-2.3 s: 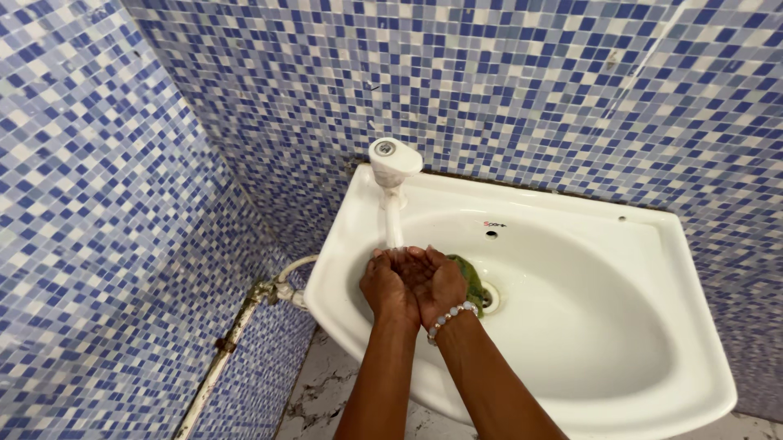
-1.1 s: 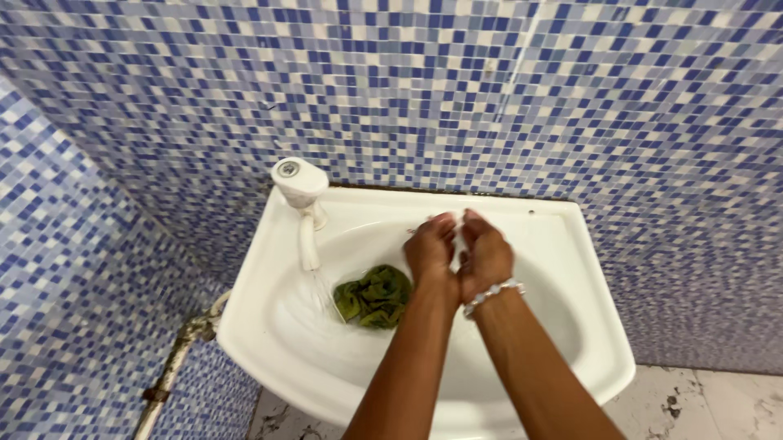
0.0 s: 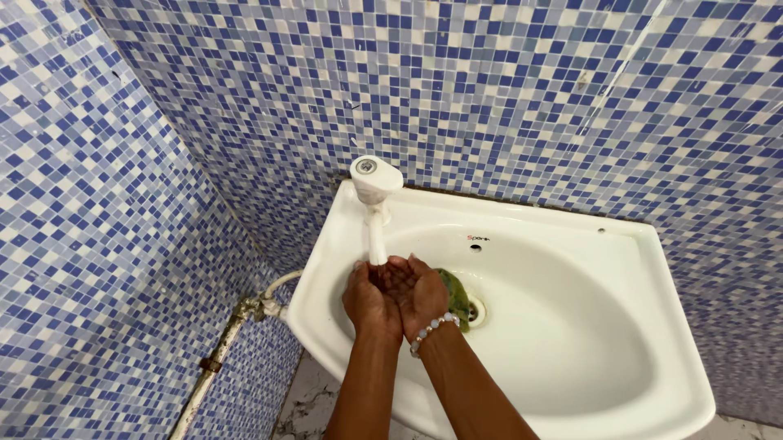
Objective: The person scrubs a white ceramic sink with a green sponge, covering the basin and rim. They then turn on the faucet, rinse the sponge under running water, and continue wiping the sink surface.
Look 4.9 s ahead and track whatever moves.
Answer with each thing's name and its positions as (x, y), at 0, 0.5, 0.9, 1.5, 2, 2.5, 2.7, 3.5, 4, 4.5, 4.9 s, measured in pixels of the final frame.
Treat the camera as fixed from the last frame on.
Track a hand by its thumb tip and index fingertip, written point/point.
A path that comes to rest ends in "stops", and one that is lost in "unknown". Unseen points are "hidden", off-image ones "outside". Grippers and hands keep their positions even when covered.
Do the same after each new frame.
left hand: (357, 267)/(375, 265) (400, 263)/(411, 268) (417, 188)/(431, 185) (413, 245)/(421, 242) (354, 278)/(372, 276) (364, 273)/(380, 275) (389, 272)/(402, 281) (544, 222)/(551, 227) (382, 279)/(391, 275) (345, 268)/(366, 271) (370, 269)/(383, 274)
right hand: (414, 258)/(395, 264) (453, 266)/(433, 267) (475, 186)/(455, 186) (444, 239)/(435, 240) (410, 263)/(393, 267) (422, 267)/(406, 272) (444, 269)/(431, 275) (560, 219)/(545, 218) (419, 264)/(407, 267) (412, 257)/(392, 264) (427, 262)/(410, 270)

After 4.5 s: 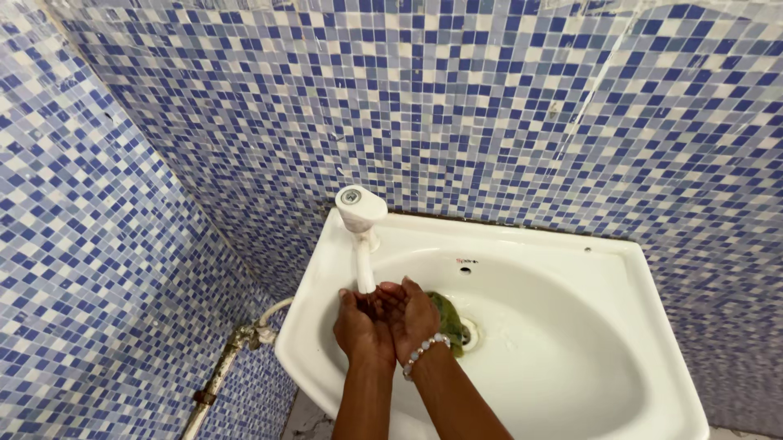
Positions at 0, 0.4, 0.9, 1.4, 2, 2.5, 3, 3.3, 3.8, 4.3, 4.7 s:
left hand: (341, 293)/(361, 296) (365, 293)/(378, 298) (339, 190)/(355, 194) (373, 200)/(369, 181) (361, 184)/(367, 191) (350, 206)/(349, 202) (376, 253)/(368, 241) (372, 253)/(370, 269) (341, 264)/(369, 272) (350, 313)/(364, 313) (355, 311)/(369, 310)
right hand: (406, 279)/(387, 288) (422, 285)/(404, 293) (363, 170)/(350, 176) (373, 185)/(379, 178) (384, 211)/(380, 196) (375, 205)/(383, 187) (383, 210)/(363, 244) (372, 222)/(359, 267) (377, 261)/(358, 275) (399, 303)/(385, 309) (403, 303)/(387, 308)

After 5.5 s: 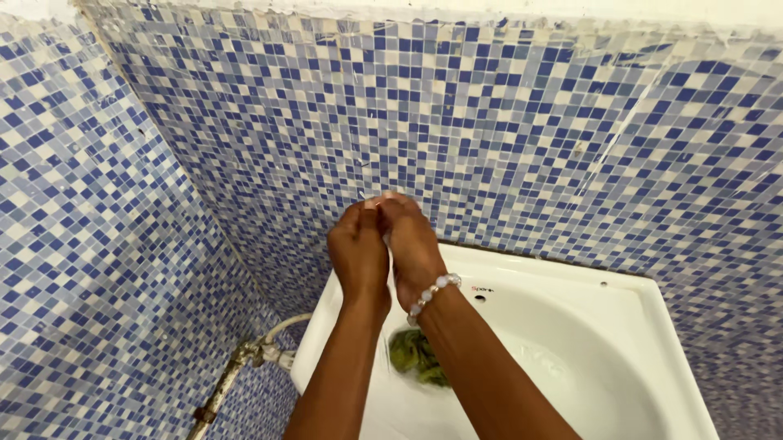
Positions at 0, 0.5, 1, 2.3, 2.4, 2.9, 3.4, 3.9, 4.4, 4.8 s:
left hand: (370, 203)/(385, 199) (404, 221)/(394, 209) (380, 206)/(387, 210) (414, 282)/(393, 282) (411, 276)/(395, 283) (361, 309)/(381, 310) (363, 322)/(383, 328) (403, 313)/(416, 323) (376, 205)/(385, 215) (403, 235)/(377, 202)
right hand: (384, 202)/(375, 200) (405, 218)/(398, 212) (401, 233)/(396, 221) (367, 240)/(394, 223) (366, 240)/(394, 219) (407, 290)/(385, 299) (416, 316)/(401, 324) (458, 312)/(446, 317) (380, 203)/(381, 196) (376, 217)/(398, 201)

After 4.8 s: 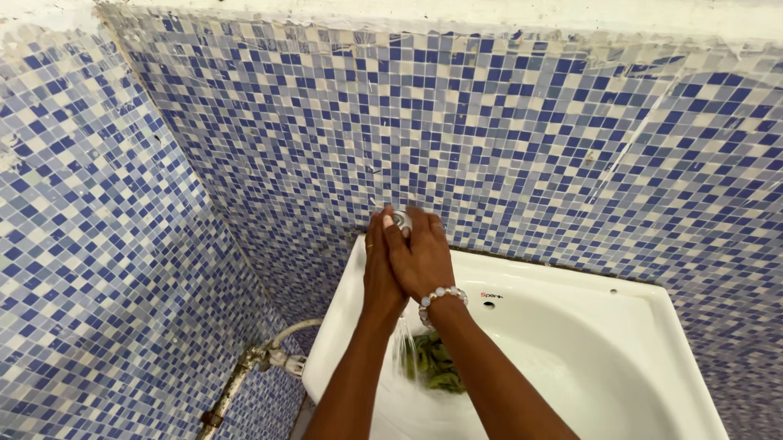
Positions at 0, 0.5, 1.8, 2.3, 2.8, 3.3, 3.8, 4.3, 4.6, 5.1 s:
left hand: (415, 239)/(389, 207) (393, 282)/(386, 266) (423, 300)/(438, 310) (395, 185)/(403, 182) (358, 279)/(367, 281) (377, 318)/(391, 323) (386, 325)/(401, 331) (413, 304)/(427, 310) (477, 248)/(492, 258) (560, 272)/(565, 278)
right hand: (388, 222)/(409, 206) (398, 260)/(410, 245) (479, 304)/(463, 310) (430, 155)/(409, 177) (427, 264)/(420, 263) (427, 314)/(409, 317) (436, 322)/(421, 327) (463, 302)/(444, 306) (533, 259)/(514, 255) (594, 264)/(583, 259)

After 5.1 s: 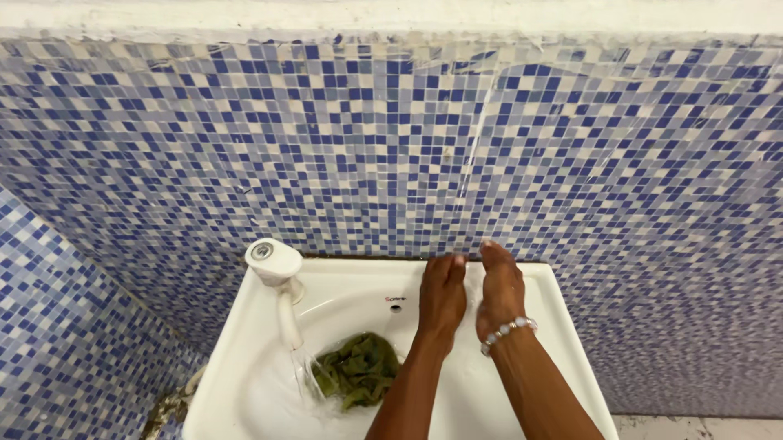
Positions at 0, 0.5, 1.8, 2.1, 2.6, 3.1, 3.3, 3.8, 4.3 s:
green cleaning cloth: (356, 370) (356, 370) (337, 345) (342, 349) (333, 350) (340, 355) (338, 365) (343, 361) (343, 348)
left hand: (461, 265)/(468, 270) (530, 362)/(520, 319) (316, 350)/(313, 357) (305, 348)/(314, 361) (312, 353)/(326, 363) (310, 351)/(326, 357) (305, 358)/(313, 356) (311, 355)/(314, 355) (304, 353)/(321, 351)
right hand: (490, 253)/(482, 249) (494, 264)/(494, 255) (335, 343)/(329, 328) (320, 338)/(313, 338) (340, 330)/(326, 354) (339, 324)/(330, 340) (336, 332)/(339, 319) (339, 328)/(323, 341) (316, 355)/(315, 339)

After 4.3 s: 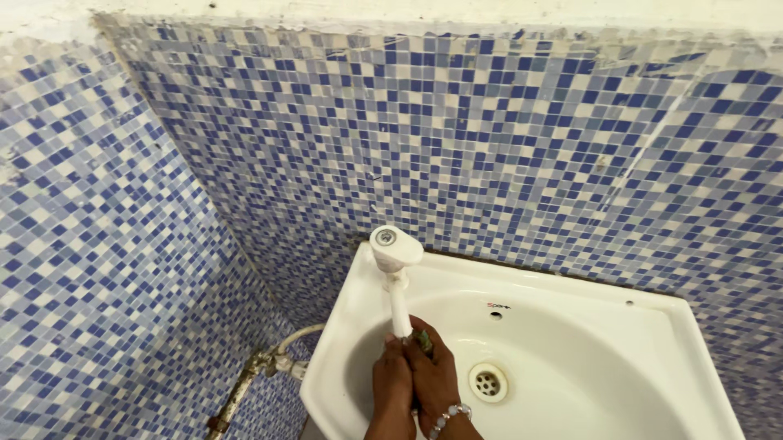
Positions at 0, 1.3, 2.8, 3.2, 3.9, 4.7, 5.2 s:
green cleaning cloth: (421, 343) (417, 338) (407, 363) (420, 360) (405, 350) (407, 353) (413, 351)
left hand: (392, 340)/(406, 342) (391, 329)/(413, 333) (364, 332)/(379, 328) (435, 347)/(411, 343) (396, 339)/(414, 344) stops
right hand: (406, 345)/(403, 329) (410, 331)/(416, 310) (454, 330)/(434, 348) (441, 334)/(427, 335) (412, 344)/(414, 329) (422, 327)/(413, 327) (433, 324)/(414, 349)

